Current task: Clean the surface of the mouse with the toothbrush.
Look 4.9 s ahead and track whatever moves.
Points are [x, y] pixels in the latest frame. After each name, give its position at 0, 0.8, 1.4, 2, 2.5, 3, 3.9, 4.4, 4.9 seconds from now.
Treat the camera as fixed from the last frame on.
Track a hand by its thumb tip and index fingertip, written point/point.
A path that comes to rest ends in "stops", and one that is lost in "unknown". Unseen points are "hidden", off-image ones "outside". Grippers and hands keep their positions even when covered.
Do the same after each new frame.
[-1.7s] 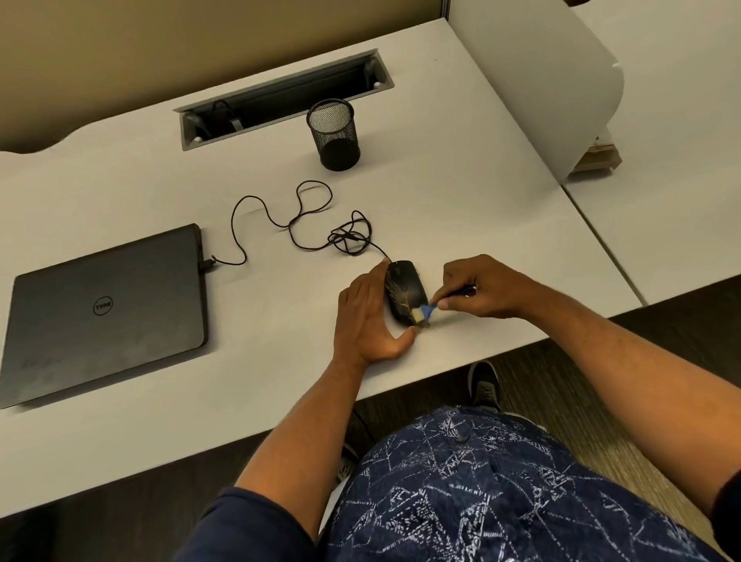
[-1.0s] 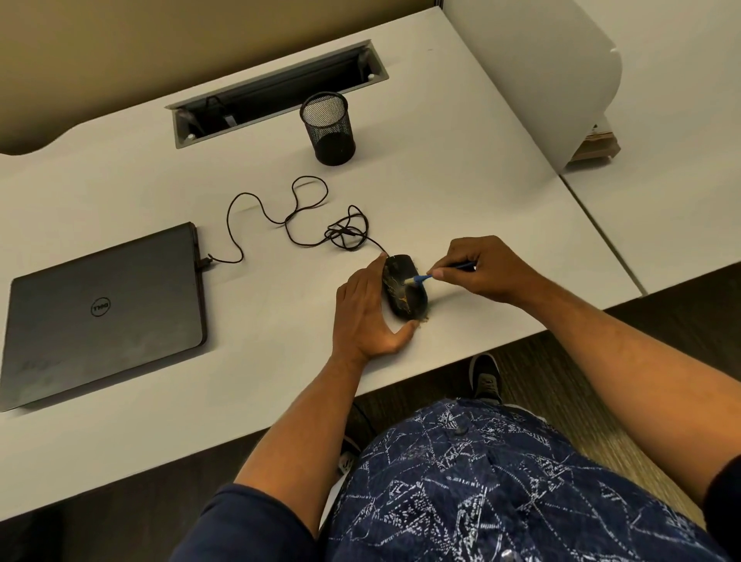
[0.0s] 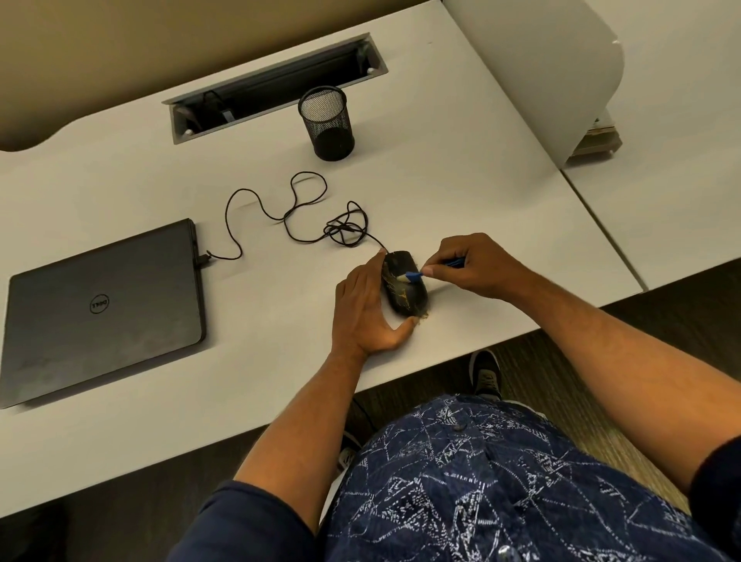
small blue toothbrush: [426, 272] [426, 283] [428, 295] [440, 292] [435, 301] [431, 304] [433, 293] [436, 298] [433, 283]
left hand: [417, 315]/[381, 254] [397, 318]/[375, 255] [393, 316]/[378, 256] [398, 314]/[377, 256] [399, 312]/[377, 257] [398, 314]/[375, 257] [401, 316]/[377, 258] [415, 313]/[380, 255] [419, 311]/[379, 252]
right hand: [427, 272]/[423, 270] [431, 284]/[422, 279] [432, 297]/[424, 292] [446, 295]/[436, 287] [439, 302]/[429, 298] [434, 309]/[422, 303] [432, 298]/[425, 295] [435, 299]/[429, 298] [431, 287]/[424, 284]

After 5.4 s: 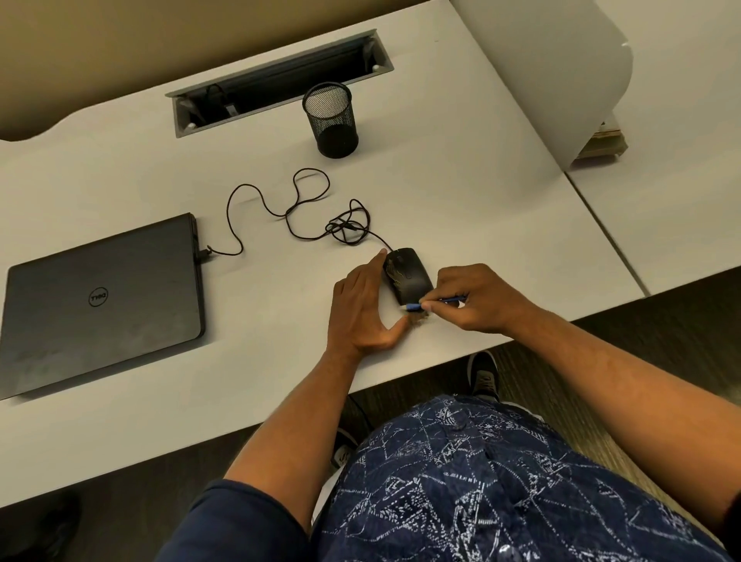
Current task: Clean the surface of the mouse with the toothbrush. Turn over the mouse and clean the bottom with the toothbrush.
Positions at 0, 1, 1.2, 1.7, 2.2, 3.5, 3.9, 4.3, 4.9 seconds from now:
small blue toothbrush: [431, 304] [439, 279] [439, 275] [430, 274] [411, 272] [381, 300] [388, 299] [395, 301] [386, 307]
left hand: [417, 311]/[380, 253] [409, 302]/[376, 252] [378, 270]/[370, 271] [403, 256]/[406, 272] [405, 259]/[407, 273] [381, 299]/[378, 315] [387, 298]/[384, 312] [393, 299]/[387, 310] [385, 304]/[375, 312]
right hand: [428, 304]/[419, 302] [439, 282]/[433, 275] [439, 277]/[436, 273] [429, 275]/[438, 274] [415, 287]/[421, 281] [421, 308]/[408, 248] stops

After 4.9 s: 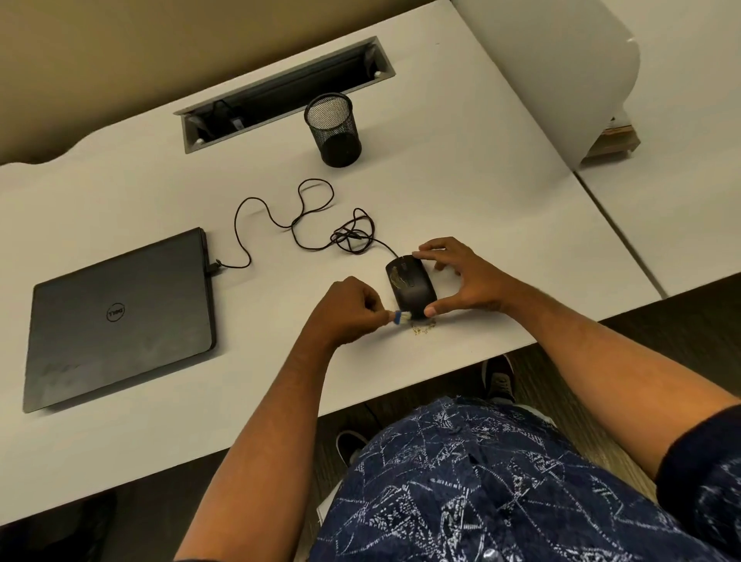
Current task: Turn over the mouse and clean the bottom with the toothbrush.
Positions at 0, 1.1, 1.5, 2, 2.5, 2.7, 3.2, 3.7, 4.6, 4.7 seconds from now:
small blue toothbrush: [391, 316] [372, 303] [389, 293] [397, 284] [399, 290] [399, 290] [392, 279] [393, 291] [396, 287] [390, 290]
left hand: [391, 313]/[381, 321] [372, 303]/[364, 310] [388, 293]/[377, 304] [400, 282]/[388, 294] [395, 293]/[384, 300] [395, 292]/[384, 300] [395, 274]/[382, 285] [391, 289]/[381, 296] [397, 282]/[389, 293] [389, 286]/[381, 295]

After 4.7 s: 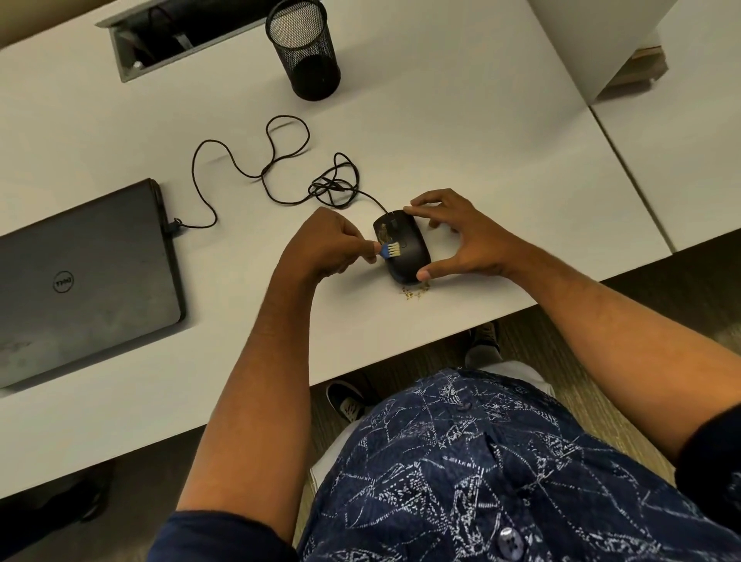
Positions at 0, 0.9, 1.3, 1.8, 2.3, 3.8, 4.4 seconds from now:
small blue toothbrush: [379, 250] [375, 248] [373, 241] [365, 249] [364, 251] [358, 233] [372, 233]
left hand: [378, 247]/[369, 257] [373, 250]/[366, 261] [370, 241]/[366, 253] [363, 249]/[356, 261] [362, 250]/[357, 260] [356, 231]/[352, 243] [370, 229]/[366, 243]

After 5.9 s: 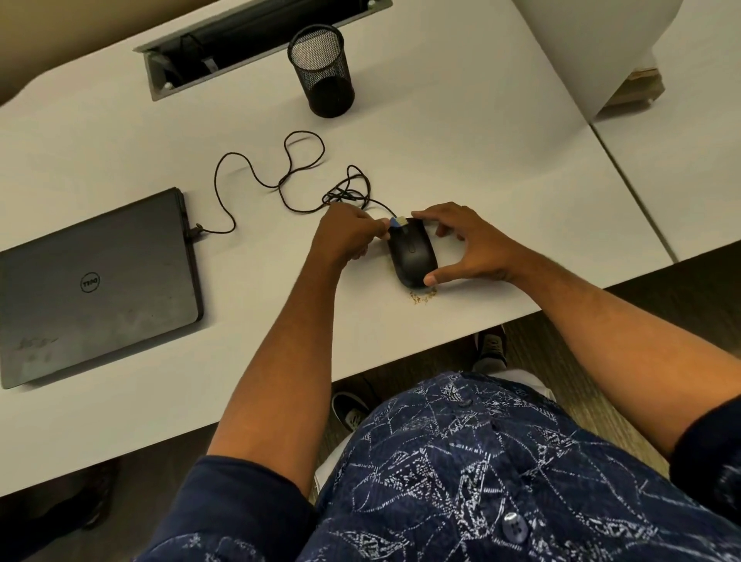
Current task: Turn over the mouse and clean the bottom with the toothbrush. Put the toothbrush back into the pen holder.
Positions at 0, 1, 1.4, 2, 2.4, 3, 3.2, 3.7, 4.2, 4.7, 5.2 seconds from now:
small blue toothbrush: [390, 225] [371, 259] [397, 253] [380, 279] [392, 226] [390, 226] [372, 234] [365, 222] [356, 132] [334, 26] [324, 23]
left hand: [386, 227]/[377, 240] [369, 258]/[362, 271] [394, 253]/[388, 267] [380, 275]/[370, 283] [387, 229]/[381, 241] [388, 227]/[378, 241] [374, 236]/[364, 246] [362, 226]/[362, 231] [356, 140]/[369, 135] [293, 60]/[299, 70] [314, 103]/[297, 54]
right hand: [427, 280]/[415, 215] [426, 281]/[413, 215] [427, 283]/[415, 216] [427, 282]/[414, 216] [427, 281]/[414, 216] [426, 282]/[415, 216] [426, 282]/[415, 215] [424, 251]/[420, 204] [382, 151]/[373, 151] [344, 17]/[359, 25] outside

